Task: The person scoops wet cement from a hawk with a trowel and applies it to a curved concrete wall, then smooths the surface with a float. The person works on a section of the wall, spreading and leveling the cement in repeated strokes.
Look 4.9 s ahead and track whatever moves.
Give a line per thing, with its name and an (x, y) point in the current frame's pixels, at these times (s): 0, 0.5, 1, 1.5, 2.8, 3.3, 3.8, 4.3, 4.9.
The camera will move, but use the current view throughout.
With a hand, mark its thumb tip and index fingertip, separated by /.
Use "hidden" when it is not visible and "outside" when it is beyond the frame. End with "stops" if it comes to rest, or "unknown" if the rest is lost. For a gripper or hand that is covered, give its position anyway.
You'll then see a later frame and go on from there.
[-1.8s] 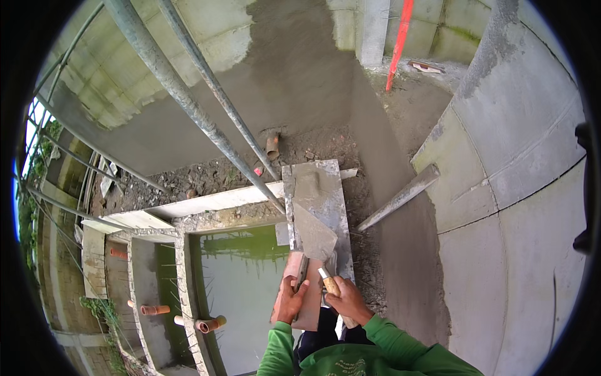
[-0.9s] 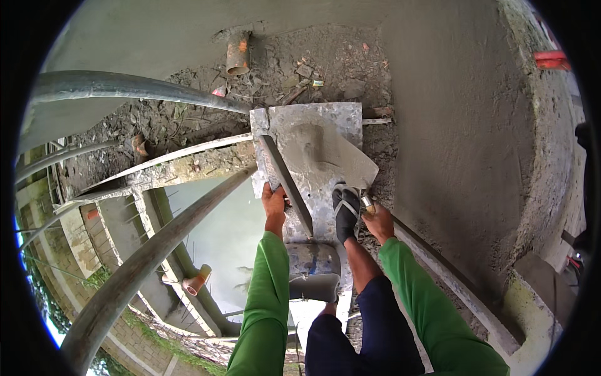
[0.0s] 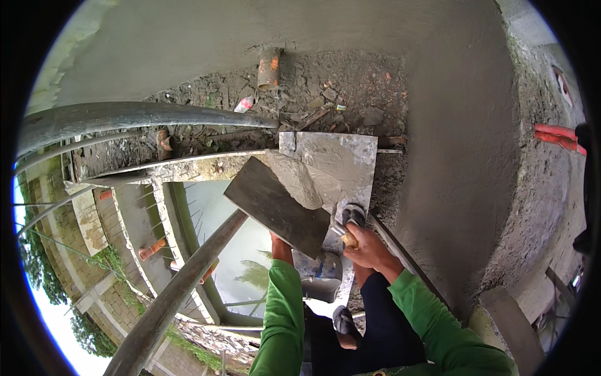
rectangular plastering float: (278, 207) (299, 161) (297, 94) (329, 51) outside (372, 48) outside (244, 37) (331, 84)
pointed trowel with wooden handle: (310, 197) (439, 147) (453, 156) hidden hidden hidden hidden (340, 116) (385, 65)
left hand: (270, 216)/(278, 206) (292, 181)/(302, 172) (302, 115)/(311, 112) (334, 52)/(335, 51) outside (369, 45)/(370, 43) outside (237, 31)/(247, 21) (313, 117)/(324, 111)
right hand: (347, 248)/(347, 235) (411, 296)/(425, 267) (424, 221)/(430, 210) (329, 187)/(332, 182) (286, 87)/(290, 83) (322, 126)/(325, 123) (284, 170)/(287, 163) (334, 148)/(337, 149) (432, 106)/(430, 87)

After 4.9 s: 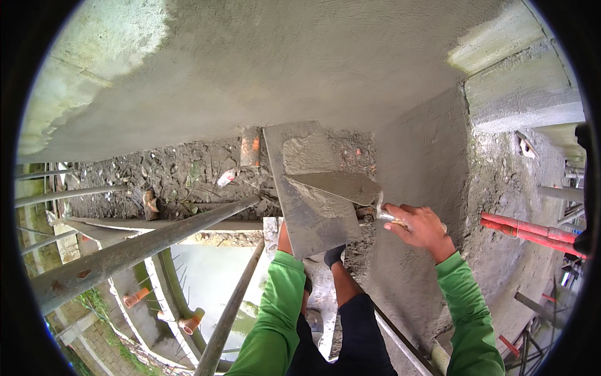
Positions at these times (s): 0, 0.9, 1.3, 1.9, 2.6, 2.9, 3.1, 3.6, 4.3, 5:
rectangular plastering float: (310, 188) (339, 194) (317, 136) (256, 68) (353, 98) (315, 50) (236, 73) (279, 172) (295, 122) (206, 131)
pointed trowel with wooden handle: (355, 191) (385, 121) (403, 215) (367, 221) (371, 218) (366, 216) (366, 220) (359, 195) (407, 192) (410, 204)
left hand: (295, 218)/(304, 211) (317, 213)/(327, 207) (310, 134)/(310, 131) (246, 81)/(246, 74) (358, 97)/(347, 97) (304, 61)/(301, 57) (219, 80)/(226, 70) (273, 189)/(283, 181) (294, 124)/(286, 122) (168, 118)/(180, 106)
right hand: (388, 227)/(390, 206) (403, 170)/(409, 157) (383, 251)/(377, 250) (354, 251)/(352, 254) (357, 248)/(355, 249) (353, 246)/(352, 247) (353, 249)/(350, 250) (397, 228)/(397, 209) (402, 238)/(401, 237) (406, 258)/(407, 251)

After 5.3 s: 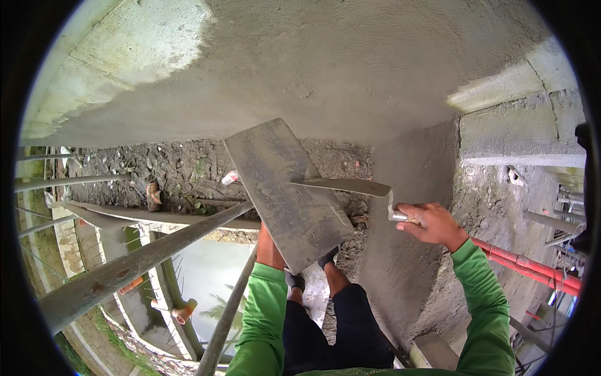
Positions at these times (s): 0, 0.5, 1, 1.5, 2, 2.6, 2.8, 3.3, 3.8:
rectangular plastering float: (287, 193) (294, 241) (301, 268) (262, 286) (247, 296) (278, 301) (290, 292) (285, 269) (296, 265)
pointed trowel with wooden handle: (362, 189) (344, 130) (382, 102) (396, 116) (342, 263) (322, 256) (310, 233) (336, 251) (313, 263)
left hand: (259, 223)/(268, 216) (278, 255)/(288, 249) (282, 266)/(292, 258) (258, 276)/(269, 271) (251, 280)/(262, 277) (280, 303)/(273, 296) (291, 293)/(284, 288) (285, 270)/(279, 266) (295, 267)/(290, 262)
right hand: (400, 224)/(401, 208) (367, 163)/(373, 152) (403, 150)/(405, 139) (397, 176)/(403, 164) (335, 297)/(342, 287) (337, 282)/(340, 274) (327, 252)/(325, 244) (350, 276)/(351, 268) (334, 279)/(333, 275)

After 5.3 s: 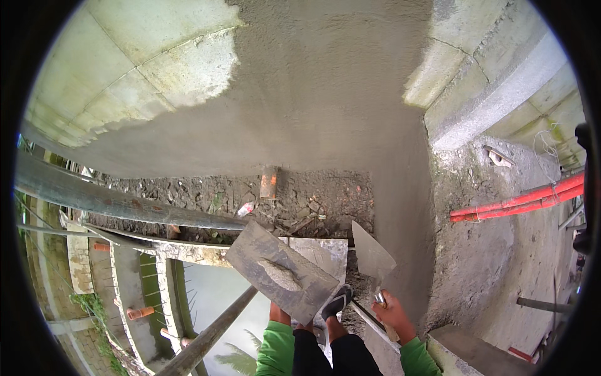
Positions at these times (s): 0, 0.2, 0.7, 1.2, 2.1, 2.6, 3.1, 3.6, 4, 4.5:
rectangular plastering float: (283, 272) (266, 278) (277, 194) (309, 159) (299, 209) hidden hidden hidden (271, 131) (404, 21)
pointed trowel with wooden handle: (375, 262) (356, 276) (365, 198) (338, 29) (378, 34) (389, 93) (407, 150) (324, 53) (384, 82) (484, 237)
left hand: (276, 280)/(281, 273) (262, 282)/(267, 276) (269, 196)/(275, 188) (301, 154)/(301, 151) (286, 207)/(294, 200) unknown
right hand: (372, 305)/(378, 304) (354, 313)/(359, 314) (396, 248)/(399, 227) (373, 89)/(379, 77) (411, 79)/(412, 74) (446, 123)/(426, 141) (431, 203)/(419, 193) (386, 93)/(368, 76) (389, 142)/(389, 130) (463, 277)/(464, 270)

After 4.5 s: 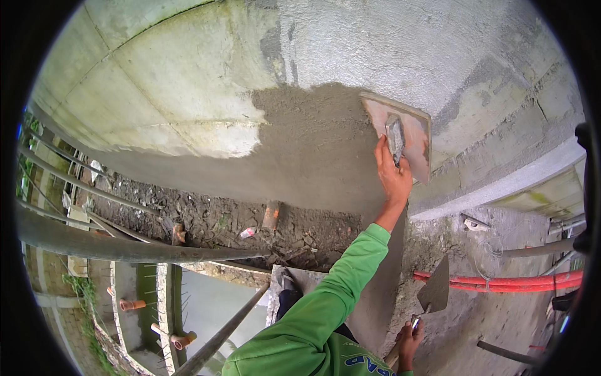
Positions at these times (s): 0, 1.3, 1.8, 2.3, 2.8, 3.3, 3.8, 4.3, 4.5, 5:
rectangular plastering float: (397, 135) (296, 145) (405, 171) (304, 233) (304, 183) (408, 172) (314, 129) (315, 127) (348, 147) (344, 131)
pointed trowel with wooden handle: (432, 296) (406, 238) (442, 268) (369, 219) (410, 214) (433, 282) (403, 293) (417, 297) (411, 296) (408, 288)
left hand: (399, 157)/(386, 137) (300, 161)/(287, 145) (395, 183)/(390, 163) (297, 225)/(292, 213) (302, 188)/(291, 175) (395, 188)/(397, 168) (318, 149)/(302, 132) (319, 148)/(301, 133) (343, 167)/(336, 146) (348, 141)/(334, 133)
right hand: (408, 322)/(411, 317) (393, 279)/(395, 273) (422, 300)/(423, 294) (394, 261)/(398, 242) (395, 258)/(397, 251) (410, 311)/(412, 309) (388, 318)/(389, 320) (400, 321)/(399, 320) (394, 320)/(393, 319) (393, 314)/(392, 312)

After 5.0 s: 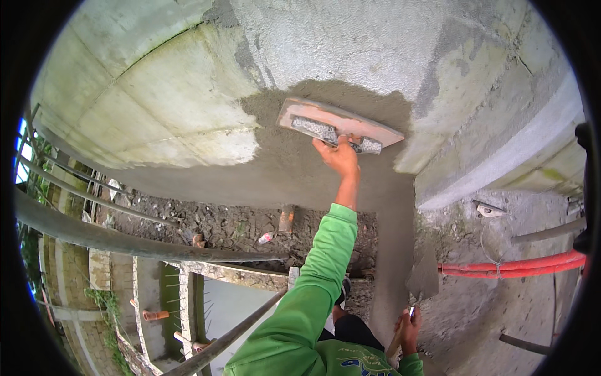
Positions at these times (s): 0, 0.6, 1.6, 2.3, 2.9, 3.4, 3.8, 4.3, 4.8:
rectangular plastering float: (338, 126) (316, 204) (256, 295) (254, 317) (293, 334) (302, 338) stops
pointed trowel with wooden handle: (422, 282) (410, 244) (344, 134) (360, 307) (305, 320) (323, 313) (334, 298) (336, 287) (331, 286)
left hand: (343, 136)/(329, 130) (311, 215)/(313, 208) (247, 310)/(254, 300) (249, 312)/(248, 304) (293, 338)/(285, 333) (301, 341)/(294, 337) stops
right hand: (406, 309)/(406, 308) (406, 284)/(413, 272) (365, 175)/(371, 159) (349, 328)/(352, 327) (316, 324)/(322, 322) (336, 314)/(342, 309) (347, 300)/(352, 300) (341, 308)/(343, 300) (340, 303)/(341, 299)

